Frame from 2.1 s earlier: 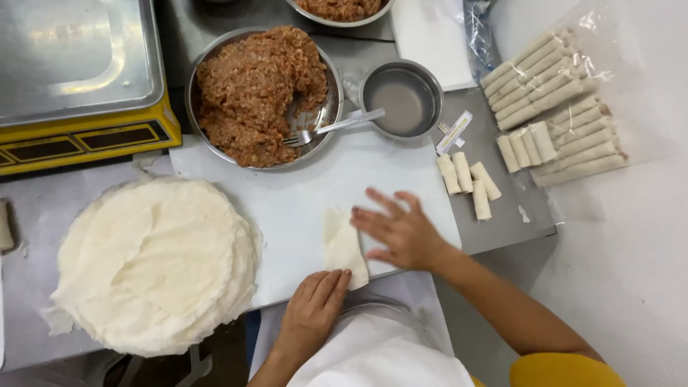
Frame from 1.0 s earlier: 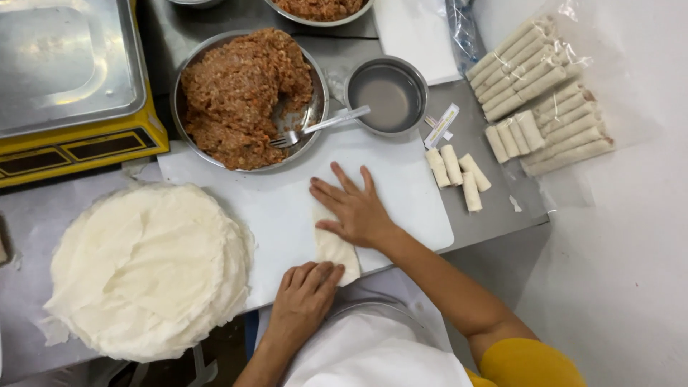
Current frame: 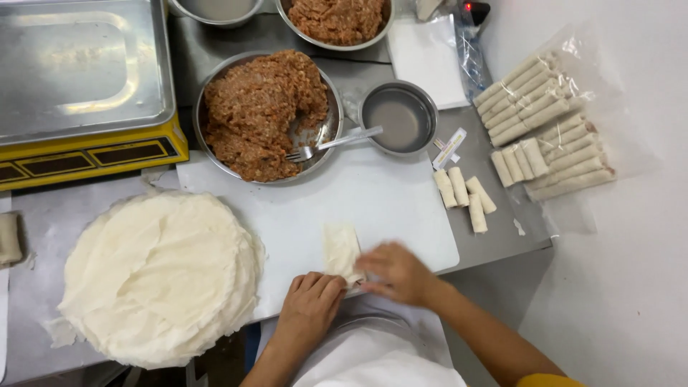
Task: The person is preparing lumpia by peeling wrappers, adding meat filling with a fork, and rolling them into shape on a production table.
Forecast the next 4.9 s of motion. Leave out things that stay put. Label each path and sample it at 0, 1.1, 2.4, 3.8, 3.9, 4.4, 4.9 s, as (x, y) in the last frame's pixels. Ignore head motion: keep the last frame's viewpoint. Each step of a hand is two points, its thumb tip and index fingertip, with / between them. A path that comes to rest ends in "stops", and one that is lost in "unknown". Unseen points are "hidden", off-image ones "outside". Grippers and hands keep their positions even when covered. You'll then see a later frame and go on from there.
small lumpia roll: (343, 256) (343, 244) (336, 226) (435, 193) stops
lumpia wrapper: hidden hidden hidden (164, 273) (170, 276) (360, 293) (341, 239)
left hand: (343, 288)/(341, 286) (343, 267)/(346, 263) (322, 210)/(325, 204) (230, 277)/(218, 270) (203, 285)/(196, 279) (301, 248)/(305, 248) (301, 275)/(303, 266)
right hand: (361, 289)/(355, 267) (343, 267)/(342, 260) (336, 208)/(332, 196) (383, 251)/(381, 234) (372, 260)/(368, 243) (357, 253)/(356, 236) (386, 233)/(386, 225)

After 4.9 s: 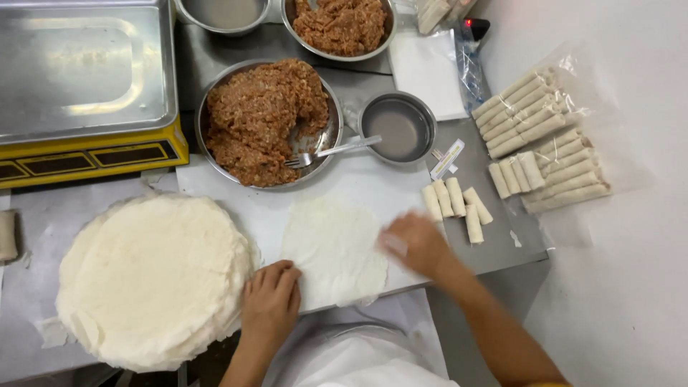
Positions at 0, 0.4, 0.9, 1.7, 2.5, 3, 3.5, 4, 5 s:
lumpia wrapper: (335, 249) (333, 250) (333, 247) (327, 251) (333, 251) (321, 234) (330, 241) (336, 239) (328, 261)
metal fork: (332, 151) (332, 151) (327, 155) (362, 232) (368, 242) (336, 172) stops
left hand: (294, 285)/(297, 275) (291, 283)/(293, 278) (361, 312)/(365, 287) (355, 290)/(355, 291) (340, 298)/(352, 289) (334, 272)/(329, 256) (316, 279)/(315, 266) (324, 289)/(345, 269) (320, 310)/(332, 293)
right hand: (381, 244)/(381, 236) (349, 182)/(342, 180) (336, 161)/(337, 145) (388, 226)/(372, 222) (399, 239)/(378, 236) (338, 250)/(323, 221) (363, 256)/(353, 251) (353, 274)/(346, 268) (353, 314)/(335, 289)

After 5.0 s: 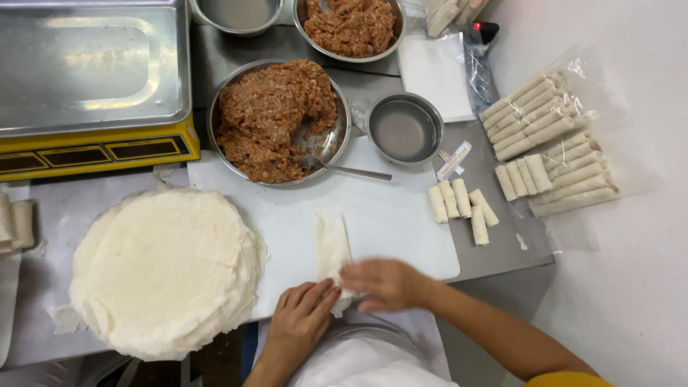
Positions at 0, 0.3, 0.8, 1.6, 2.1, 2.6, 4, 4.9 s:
lumpia wrapper: (334, 258) (338, 270) (335, 261) (334, 244) (335, 243) (329, 223) (427, 207) (427, 207)
thick bunch of wrappers: hidden hidden hidden hidden hidden hidden (167, 271) (282, 284)
left hand: (325, 306)/(338, 290) (324, 303)/(337, 283) (326, 305)/(342, 289) (327, 252)/(331, 249) (331, 265)/(334, 257) (313, 197)/(314, 199) (223, 292)/(207, 267) (262, 280)/(253, 274)
right hand: (358, 311)/(341, 285) (324, 274)/(309, 232) (353, 308)/(350, 275) (336, 249)/(333, 236) (337, 267)/(341, 255) (334, 197)/(335, 185) (424, 228)/(429, 214) (310, 312)/(305, 287)

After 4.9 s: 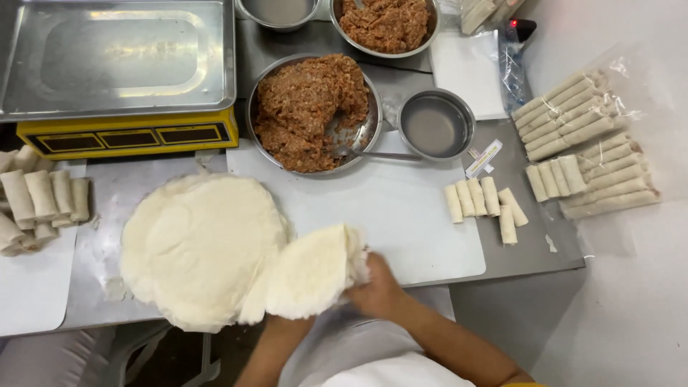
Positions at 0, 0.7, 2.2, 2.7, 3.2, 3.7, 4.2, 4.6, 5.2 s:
thick bunch of wrappers: (308, 272) (346, 276) hidden (233, 225) stops
thin bunch of wrappers: hidden hidden (299, 181) (360, 238) (366, 231) (351, 249) (356, 262) (349, 264) (342, 274)
left hand: (287, 269)/(278, 262) (317, 284)/(321, 256) unknown
right hand: (338, 297)/(333, 274) (388, 254)/(382, 258) (294, 261)/(281, 243) (417, 264)/(413, 263) (355, 285)/(355, 263) (379, 253)/(375, 237) (371, 254)/(372, 250) (422, 237)/(425, 235) (352, 259)/(357, 253)

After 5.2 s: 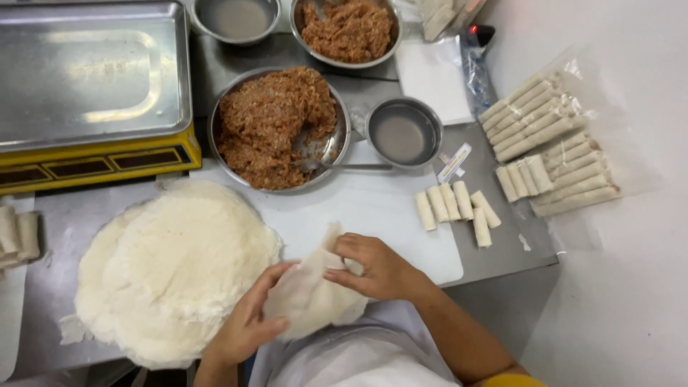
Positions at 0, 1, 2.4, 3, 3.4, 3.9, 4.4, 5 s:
thin bunch of wrappers: (315, 290) (336, 269) (350, 280) (351, 294) (349, 254) (347, 253) (347, 266) (350, 257)
left hand: (294, 314)/(300, 269) (302, 260)/(305, 246) (335, 265)/(333, 256) (349, 270)/(345, 257) (333, 286)/(332, 281) (338, 297)/(331, 286) (308, 276)/(307, 266) (326, 276)/(328, 278)
right hand: (325, 274)/(331, 267) (377, 235)/(374, 230) (379, 241)/(379, 243) (354, 266)/(345, 259) (362, 302)/(364, 294) (345, 289)/(335, 288) (353, 298)/(349, 296) (331, 280)/(331, 278)

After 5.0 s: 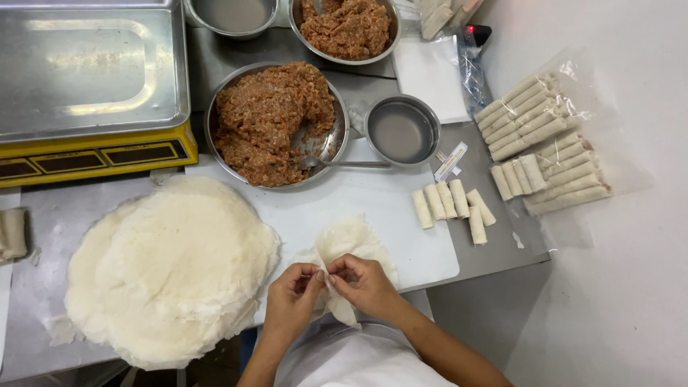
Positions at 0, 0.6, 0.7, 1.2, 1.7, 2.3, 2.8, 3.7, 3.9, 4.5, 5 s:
thin bunch of wrappers: (346, 256) (347, 258) (343, 264) (327, 271) (338, 263) (307, 273) (225, 270) (194, 240) (191, 251) (205, 269) (187, 267)
thin translucent wrapper: hidden hidden hidden hidden hidden (377, 254) (360, 246) (308, 240) (291, 237) (379, 254) (371, 223)
left hand: (323, 275)/(324, 277) (322, 276)/(319, 267) (325, 274)/(316, 256) (310, 274)/(306, 266) (305, 269)/(305, 245) (201, 259)/(243, 249) (135, 241)/(156, 238) (252, 243)/(253, 236) (260, 249)/(263, 249) (172, 250)/(164, 239) (333, 228)/(343, 217)
right hand: (328, 280)/(327, 278) (337, 275)/(340, 281) (341, 278)/(343, 283) (351, 256)/(354, 246) (372, 236)/(373, 225) (423, 221)/(419, 221) (421, 218)/(423, 226) (345, 264)/(342, 264) (344, 273)/(342, 258) (400, 218)/(396, 220) (406, 192)/(403, 191)

